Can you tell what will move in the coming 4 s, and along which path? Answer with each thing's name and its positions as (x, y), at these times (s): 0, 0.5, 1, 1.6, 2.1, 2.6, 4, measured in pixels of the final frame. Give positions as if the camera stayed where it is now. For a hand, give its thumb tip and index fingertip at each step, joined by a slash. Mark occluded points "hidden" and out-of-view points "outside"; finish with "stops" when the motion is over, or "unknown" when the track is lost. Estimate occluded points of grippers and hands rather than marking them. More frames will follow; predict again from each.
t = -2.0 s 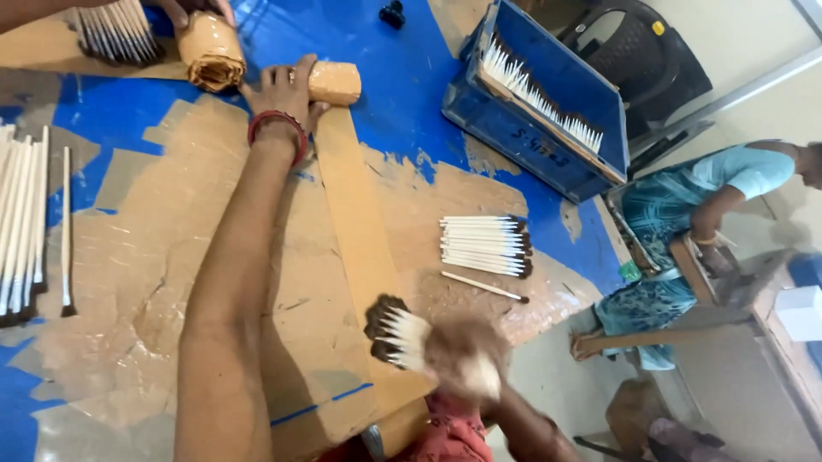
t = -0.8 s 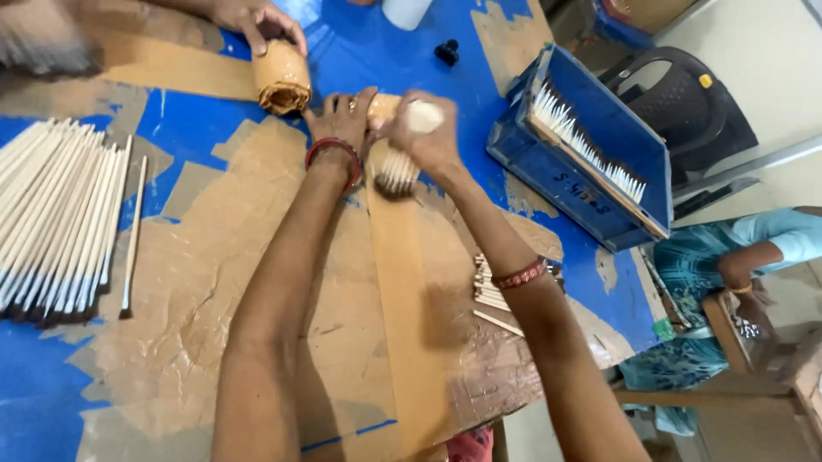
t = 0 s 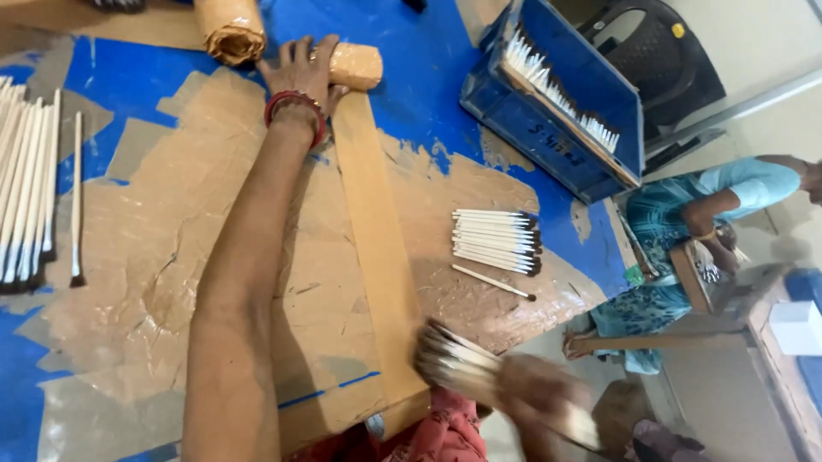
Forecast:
bundle of wooden paintbrushes: (495, 381) (404, 212) (386, 87) (428, 311) (447, 347) (391, 154) (449, 355)
left hand: (343, 91)/(331, 36) (339, 88)/(351, 22) (335, 78)/(356, 45) stops
right hand: (523, 422)/(548, 420) (396, 181)/(407, 186) (372, 54)/(383, 62) (430, 291)/(429, 296) (452, 347)/(473, 356) (384, 127)/(406, 129) (476, 377)/(499, 379)

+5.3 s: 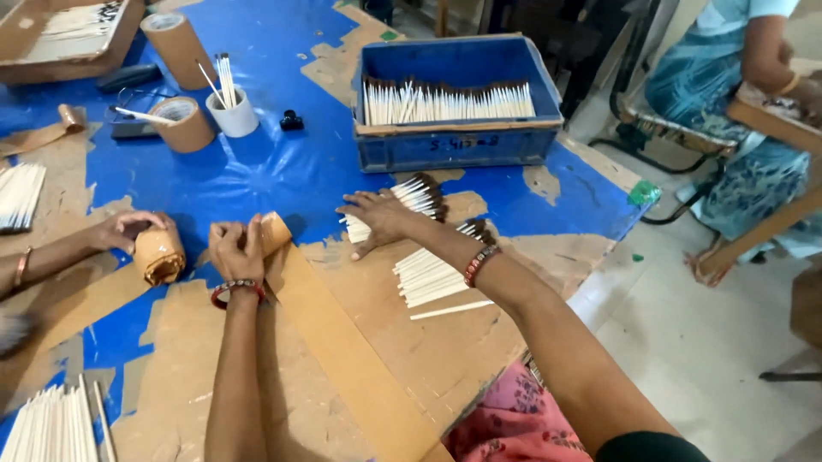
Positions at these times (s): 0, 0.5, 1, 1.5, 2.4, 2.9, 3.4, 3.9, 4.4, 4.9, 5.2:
wound-up wad of used brown tape: (267, 235) (273, 247) (299, 288) (324, 318) (390, 387) (410, 418) (405, 434) (328, 301) (268, 213) (280, 208) (284, 205)
roll of brown packing tape: (434, 454) (434, 454) (434, 454) (434, 454) (434, 454) outside outside outside outside outside outside
left hand: (257, 218)/(251, 233) (276, 252)/(254, 244) (299, 292)/(276, 285) (332, 318)/(314, 296) (403, 393)/(385, 383) (447, 427)/(406, 382) outside/(400, 404) (339, 317)/(315, 285) (272, 227)/(253, 198) (295, 225)/(256, 194) (291, 224)/(259, 193)
right hand: (357, 264)/(339, 210) (348, 257)/(317, 207) outside unknown

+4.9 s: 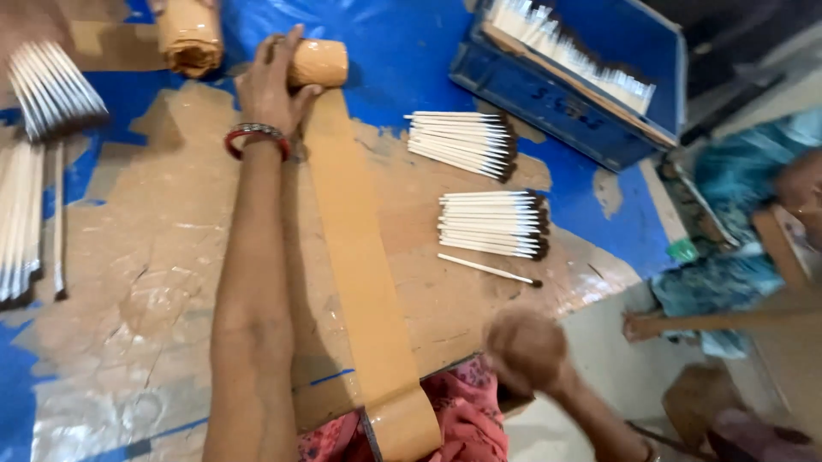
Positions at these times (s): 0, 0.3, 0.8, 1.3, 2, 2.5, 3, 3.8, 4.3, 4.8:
bundle of wooden paintbrushes: (493, 223) (493, 223) (501, 225) (529, 240) (487, 202) (369, 290) (380, 96) (429, 315) (449, 354) (391, 106)
wound-up wad of used brown tape: (317, 64) (324, 63) (323, 64) (324, 64) (313, 61) (326, 67) (337, 73) (330, 68) (333, 69) (321, 72)
right hand: (484, 363)/(490, 355) (486, 273)/(481, 210) (489, 249)/(482, 217) (506, 240)/(500, 226) (451, 241)/(430, 228) (508, 308)/(493, 288) (372, 70)/(373, 66) (439, 316)/(444, 309) (452, 367)/(470, 361) (349, 140)/(356, 129)

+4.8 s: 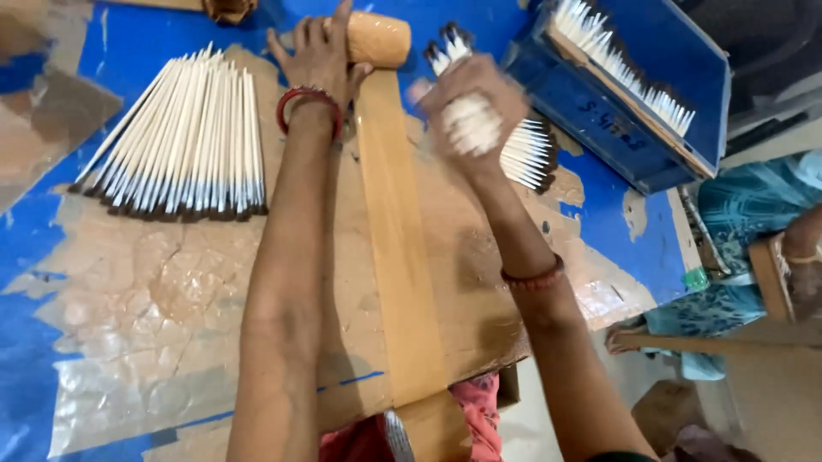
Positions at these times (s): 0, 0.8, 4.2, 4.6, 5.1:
bundle of wooden paintbrushes: (527, 151) (527, 151) (527, 151) (500, 175) (532, 189)
bundle of wooden paintbrushes: (462, 96) (490, 212) hidden hidden hidden
right hand: (408, 125)/(417, 114) (457, 237)/(455, 225) (633, 291)/(645, 288) (481, 194)/(493, 119) (494, 202)/(493, 180)

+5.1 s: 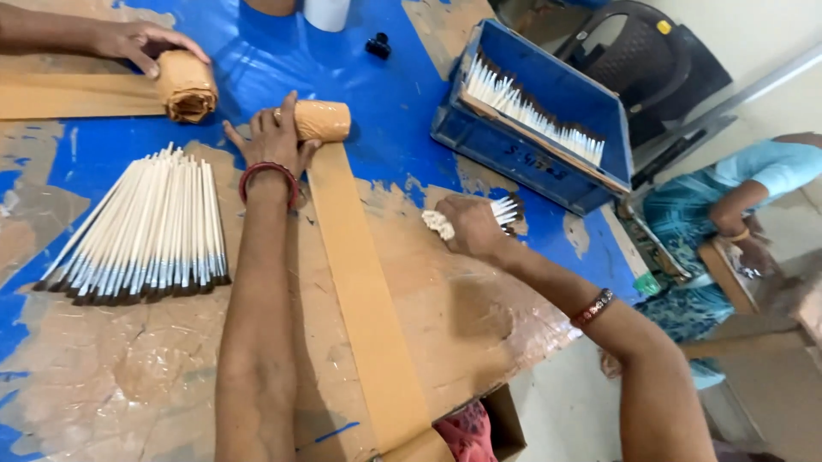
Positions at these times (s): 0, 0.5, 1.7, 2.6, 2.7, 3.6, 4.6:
bundle of wooden paintbrushes: (473, 218) (438, 208) (453, 420) (421, 247) (384, 245) (405, 273) (427, 313)
right hand: (444, 235)/(438, 216) (418, 245)/(419, 240) (450, 458)/(474, 441) (378, 267)/(382, 265) (354, 229)/(369, 231) (387, 272)/(402, 276) (415, 302)/(432, 284)

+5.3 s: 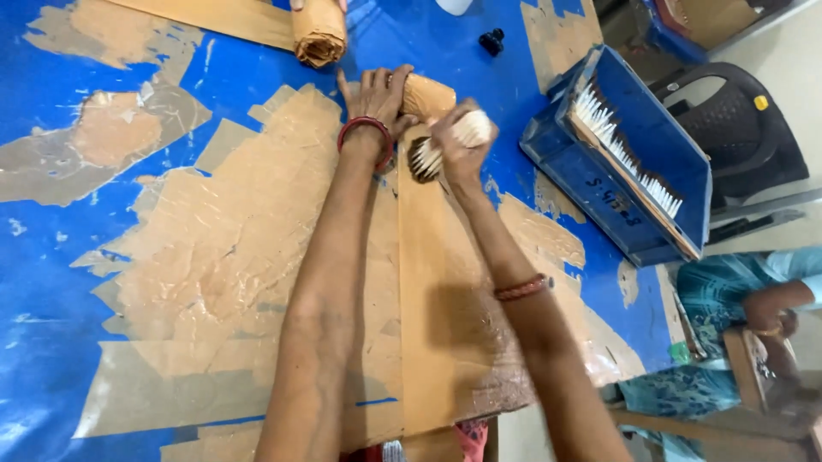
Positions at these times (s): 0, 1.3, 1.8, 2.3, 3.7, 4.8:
bundle of wooden paintbrushes: (450, 142) (404, 305) (485, 306) (455, 446) (459, 199) (478, 329)
wound-up wad of used brown tape: (426, 98) (412, 102) (412, 103) (412, 105) (418, 97) (410, 98)
left hand: (412, 120)/(404, 64) (401, 120)/(381, 66) unknown
right hand: (438, 120)/(451, 119) (393, 307)/(392, 303) (495, 312)/(488, 298) outside (449, 186)/(468, 172) (486, 310)/(506, 337)

